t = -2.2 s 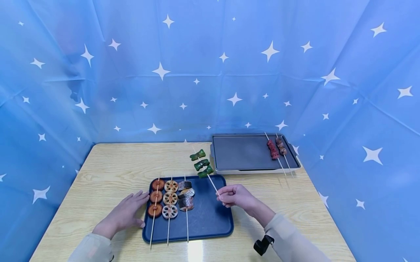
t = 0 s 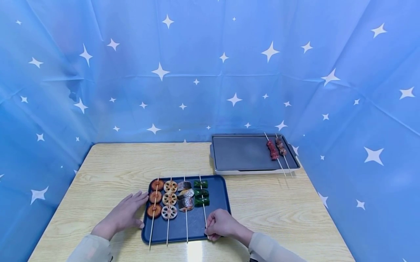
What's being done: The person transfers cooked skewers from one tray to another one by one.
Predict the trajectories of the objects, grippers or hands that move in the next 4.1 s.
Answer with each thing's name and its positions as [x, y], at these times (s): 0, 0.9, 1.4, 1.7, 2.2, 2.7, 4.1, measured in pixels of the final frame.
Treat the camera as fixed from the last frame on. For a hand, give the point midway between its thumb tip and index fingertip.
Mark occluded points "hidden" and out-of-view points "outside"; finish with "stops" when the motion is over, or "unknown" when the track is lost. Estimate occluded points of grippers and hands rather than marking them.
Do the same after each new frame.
right hand: [211, 232] [210, 231] [214, 224] [220, 213] [239, 196] [265, 189] [288, 179]

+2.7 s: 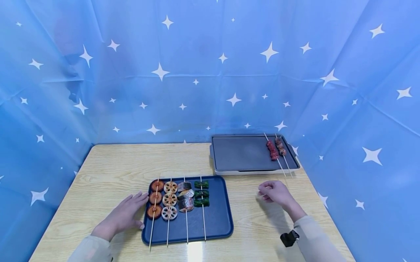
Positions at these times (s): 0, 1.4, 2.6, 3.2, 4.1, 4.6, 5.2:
red meat skewer: [272, 151] [272, 151] [272, 152] [271, 153] [253, 146] [240, 150] [223, 157]
right hand: [265, 189] [288, 179] [287, 174] [283, 175] [270, 171] [259, 175] [242, 185]

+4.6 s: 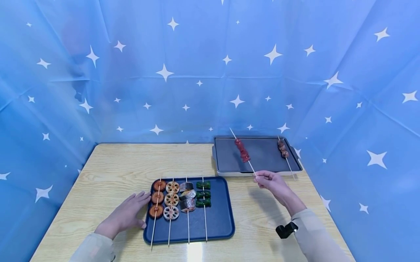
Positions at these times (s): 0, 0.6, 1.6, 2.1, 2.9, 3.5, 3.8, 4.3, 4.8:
red meat skewer: [243, 151] [226, 158] [209, 179] [214, 187] [217, 196] [215, 200] stops
right hand: [261, 177] [244, 186] [229, 210] [231, 219] [230, 228] [224, 232] [223, 232] [224, 231] [239, 212]

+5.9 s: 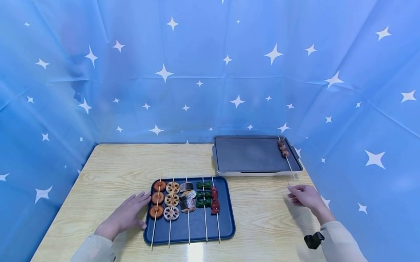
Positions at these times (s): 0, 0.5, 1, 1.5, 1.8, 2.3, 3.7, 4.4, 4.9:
brown meat skewer: [283, 148] [283, 148] [283, 148] [282, 149] [282, 149] [282, 149] [243, 147] [221, 159] [208, 177]
right hand: [294, 190] [298, 180] [298, 178] [296, 178] [295, 178] [295, 178] [264, 179] [242, 197] [232, 215]

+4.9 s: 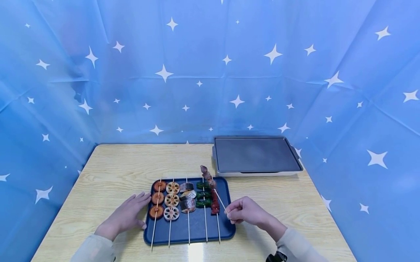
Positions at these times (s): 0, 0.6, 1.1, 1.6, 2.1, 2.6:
brown meat skewer: [208, 177] [217, 186] [220, 190] [221, 193] stops
right hand: [232, 215] [237, 228] [238, 233] [238, 235] [236, 234] [233, 233]

